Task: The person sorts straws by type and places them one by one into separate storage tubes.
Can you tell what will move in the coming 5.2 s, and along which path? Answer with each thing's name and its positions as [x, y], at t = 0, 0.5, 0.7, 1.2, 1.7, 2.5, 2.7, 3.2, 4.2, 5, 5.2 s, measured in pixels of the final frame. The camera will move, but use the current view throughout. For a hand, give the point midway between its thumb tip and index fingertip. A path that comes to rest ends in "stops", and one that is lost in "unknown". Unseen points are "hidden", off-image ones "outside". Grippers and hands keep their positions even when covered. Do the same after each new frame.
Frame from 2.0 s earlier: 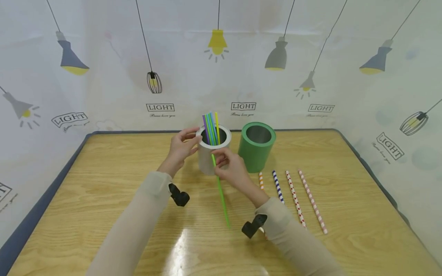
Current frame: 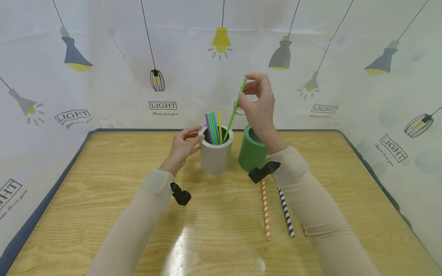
lime green plastic straw: [234, 112] [230, 123] [229, 125] [226, 128] [223, 129] stops
right hand: [244, 88] [233, 102] [230, 106] [226, 116] [223, 118] [230, 120] [234, 124] [262, 134] [288, 140] [298, 155] [301, 160]

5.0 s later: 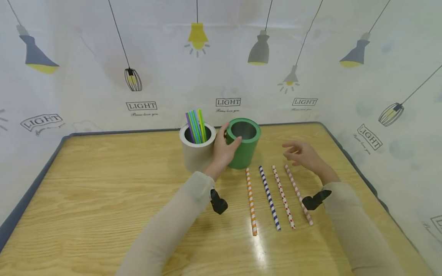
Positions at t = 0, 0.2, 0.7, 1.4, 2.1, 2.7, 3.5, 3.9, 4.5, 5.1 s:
pink and white striped straw: [298, 195] [298, 195] [298, 195] [299, 193] [292, 168] [274, 133] [252, 103] [249, 117] [240, 127] [238, 127]
right hand: [280, 149] [284, 155] [284, 164] [285, 164] [281, 139] [268, 104] [256, 77] [250, 90] [237, 112] [236, 113]

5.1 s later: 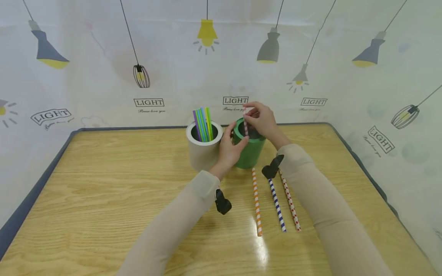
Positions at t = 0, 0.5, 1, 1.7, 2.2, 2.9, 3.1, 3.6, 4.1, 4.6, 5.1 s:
white straw with red spots: [289, 199] [289, 199] [289, 199] [289, 199] [289, 199] [291, 198] [290, 198] [291, 198] [293, 191] [289, 170] [282, 144]
right hand: [243, 112] [248, 111] [264, 118] [278, 152] [280, 164] [277, 169] [277, 169] [279, 169] [280, 160] [280, 140] [276, 116]

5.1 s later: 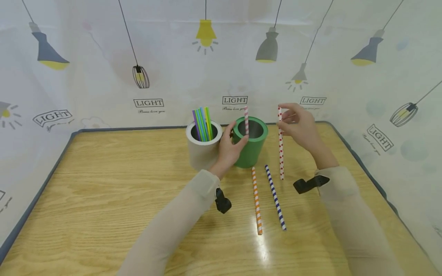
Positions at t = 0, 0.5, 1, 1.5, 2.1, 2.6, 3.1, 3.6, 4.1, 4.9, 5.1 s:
white straw with red spots: [281, 143] [268, 109] [268, 101] [259, 118] [251, 123] stops
right hand: [275, 115] [268, 83] [271, 76] [260, 95] [248, 111] [246, 113] [247, 111] [261, 113] [268, 134] [267, 164] [265, 167]

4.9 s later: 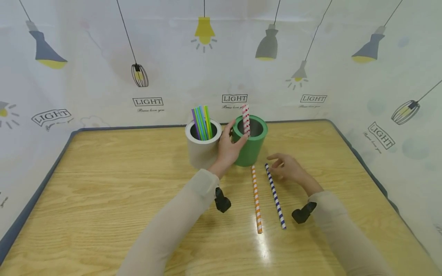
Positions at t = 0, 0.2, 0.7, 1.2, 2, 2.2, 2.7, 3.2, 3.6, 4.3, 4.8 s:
blue and white striped straw: [275, 196] [275, 196] [277, 195] [279, 195] [280, 175] [279, 165] [276, 148] [273, 118] [273, 96] [265, 112] [255, 121]
right hand: [267, 163] [265, 165] [265, 168] [265, 167] [269, 146] [271, 137] [269, 121] [273, 92] [278, 73] [268, 91] [254, 105]

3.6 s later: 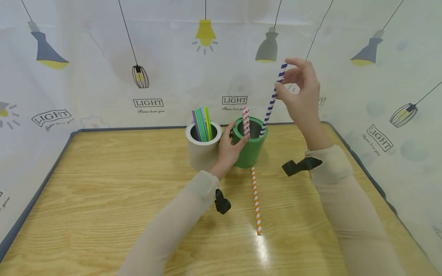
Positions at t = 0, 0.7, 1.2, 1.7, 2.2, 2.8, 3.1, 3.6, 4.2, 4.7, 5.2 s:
blue and white striped straw: [274, 98] [265, 114] [255, 123] [251, 123] stops
right hand: [279, 75] [268, 93] [255, 107] [249, 112] [249, 113] [256, 112] [261, 118] [264, 131] [261, 153] [256, 168] [252, 171]

